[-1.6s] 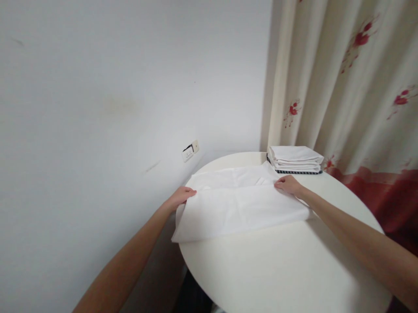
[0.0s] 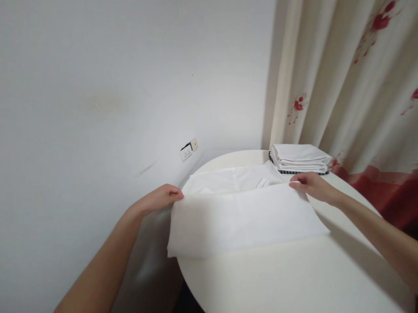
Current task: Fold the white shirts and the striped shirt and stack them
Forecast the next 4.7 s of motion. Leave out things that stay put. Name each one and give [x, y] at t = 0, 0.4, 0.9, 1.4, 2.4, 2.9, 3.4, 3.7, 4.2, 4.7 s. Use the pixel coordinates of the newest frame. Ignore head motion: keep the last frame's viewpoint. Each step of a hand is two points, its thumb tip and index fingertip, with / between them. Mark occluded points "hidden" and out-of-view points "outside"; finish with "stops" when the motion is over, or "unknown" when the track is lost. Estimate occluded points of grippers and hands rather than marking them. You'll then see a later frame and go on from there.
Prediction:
white shirt: [242, 211] [240, 210] [239, 207] [239, 203] [238, 208] [239, 210] [256, 237] [260, 241] [260, 238] [265, 246]
left hand: [184, 198]/[178, 205] [188, 200]/[180, 206] [208, 195]/[208, 186] [227, 212]/[224, 197] [179, 241]/[183, 230] [166, 253]/[180, 242] [172, 264]/[182, 249] [214, 211]/[216, 205] [243, 215]/[244, 215] [239, 220]/[238, 220]
right hand: [288, 185]/[293, 188] [284, 184]/[290, 188] [276, 184]/[276, 181] [254, 202]/[255, 190] [301, 218]/[293, 205] [317, 230]/[305, 226] [378, 312]/[364, 297] [330, 239]/[319, 228] [299, 223]/[294, 225] [311, 229]/[314, 235]

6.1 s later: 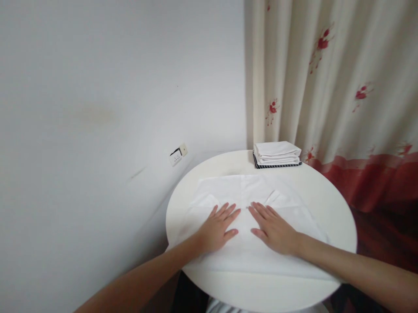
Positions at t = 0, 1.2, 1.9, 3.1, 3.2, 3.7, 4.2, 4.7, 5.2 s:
white shirt: [244, 224] [248, 225] [248, 223] [247, 223] [246, 222] [246, 212] [244, 205] stops
left hand: [236, 232]/[241, 212] [195, 204]/[191, 205] [248, 233]/[252, 211] [175, 253]/[192, 243] [172, 253]/[189, 244] [179, 196]/[178, 200] [202, 188]/[200, 187] [248, 202]/[249, 191] [198, 200]/[196, 191]
right hand: [252, 230]/[249, 209] [296, 202]/[301, 209] [254, 223]/[251, 204] [337, 268]/[318, 251] [339, 267]/[322, 252] [320, 186]/[319, 184] [287, 182]/[288, 181] [248, 200]/[248, 189] [295, 188]/[299, 181]

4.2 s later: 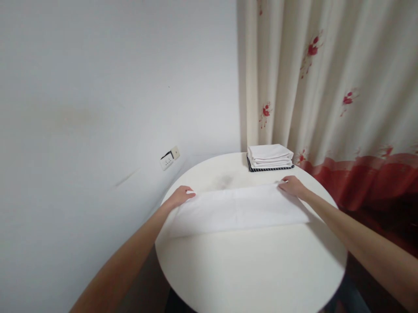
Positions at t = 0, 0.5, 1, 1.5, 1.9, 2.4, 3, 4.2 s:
white shirt: [238, 210] [240, 210] [238, 210] [238, 209] [239, 209] [234, 209] [234, 210] [239, 219]
left hand: [195, 194]/[193, 193] [242, 208]/[243, 196] [191, 206]/[188, 197] [237, 200]/[238, 190] [232, 201]/[230, 191] [198, 203]/[194, 195] [215, 207]/[211, 197] [198, 207]/[202, 206]
right hand: [281, 186]/[281, 185] [242, 206]/[241, 194] [288, 192]/[292, 185] [238, 200]/[238, 190] [253, 194]/[255, 185] [270, 191]/[273, 184] [254, 199]/[253, 190] [278, 198]/[275, 195]

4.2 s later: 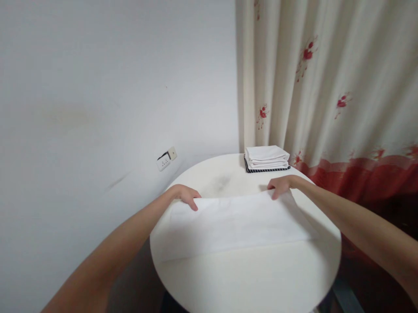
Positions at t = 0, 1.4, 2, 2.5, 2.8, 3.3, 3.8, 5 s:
white shirt: [236, 223] [240, 212] [237, 210] [236, 212] [239, 214] [238, 214] stops
left hand: [194, 212]/[198, 210] [240, 201]/[240, 192] [183, 213]/[178, 206] [180, 212]/[180, 207] [179, 227]/[183, 222] [178, 227]/[182, 225] [176, 238]/[177, 243] [232, 202]/[233, 193]
right hand: [275, 201]/[272, 198] [242, 200]/[240, 191] [298, 207]/[298, 203] [298, 202]/[294, 205] [297, 205]/[294, 208] [299, 206]/[297, 209] [302, 206]/[298, 208] [234, 205]/[233, 193]

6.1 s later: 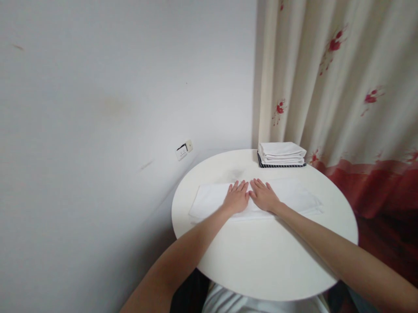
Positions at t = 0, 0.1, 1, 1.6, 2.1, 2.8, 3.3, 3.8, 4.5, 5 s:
white shirt: [252, 200] [252, 199] [251, 200] [250, 200] [250, 199] [249, 199] [253, 196] [262, 198] [261, 197] [263, 194]
left hand: [248, 193]/[248, 183] [248, 192]/[248, 183] [249, 193]/[249, 183] [230, 200]/[232, 189] [205, 203]/[201, 194] [205, 201]/[204, 189] [221, 172]/[224, 159] unknown
right hand: [250, 192]/[251, 182] [252, 191]/[253, 182] [254, 189]/[254, 179] [257, 189]/[258, 181] [253, 191]/[252, 181] [243, 201]/[241, 190] [241, 196]/[239, 186] [267, 175]/[263, 180] [268, 183]/[266, 181] [284, 195]/[278, 187]

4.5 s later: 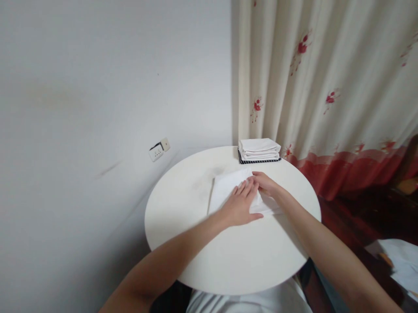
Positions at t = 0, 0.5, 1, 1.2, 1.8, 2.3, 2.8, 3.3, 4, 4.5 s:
white shirt: [240, 195] [242, 192] [247, 187] [248, 188] [255, 194] [255, 194] [255, 195] [252, 196] [248, 196] [243, 194]
left hand: [259, 214]/[258, 184] [245, 196]/[248, 181] [266, 192]/[270, 179] [269, 196]/[271, 184] [252, 183]/[254, 175] [252, 187]/[254, 179] [251, 187]/[255, 179] [251, 187]/[254, 181] [238, 171]/[235, 177] [242, 168]/[243, 168]
right hand: [247, 180]/[245, 179] [262, 191]/[257, 183] [266, 183]/[262, 180] [273, 175]/[269, 175] [273, 184]/[271, 175] [272, 185]/[272, 182] [277, 197]/[275, 188] [253, 184]/[252, 175] [253, 185]/[253, 175] [251, 180]/[253, 170]

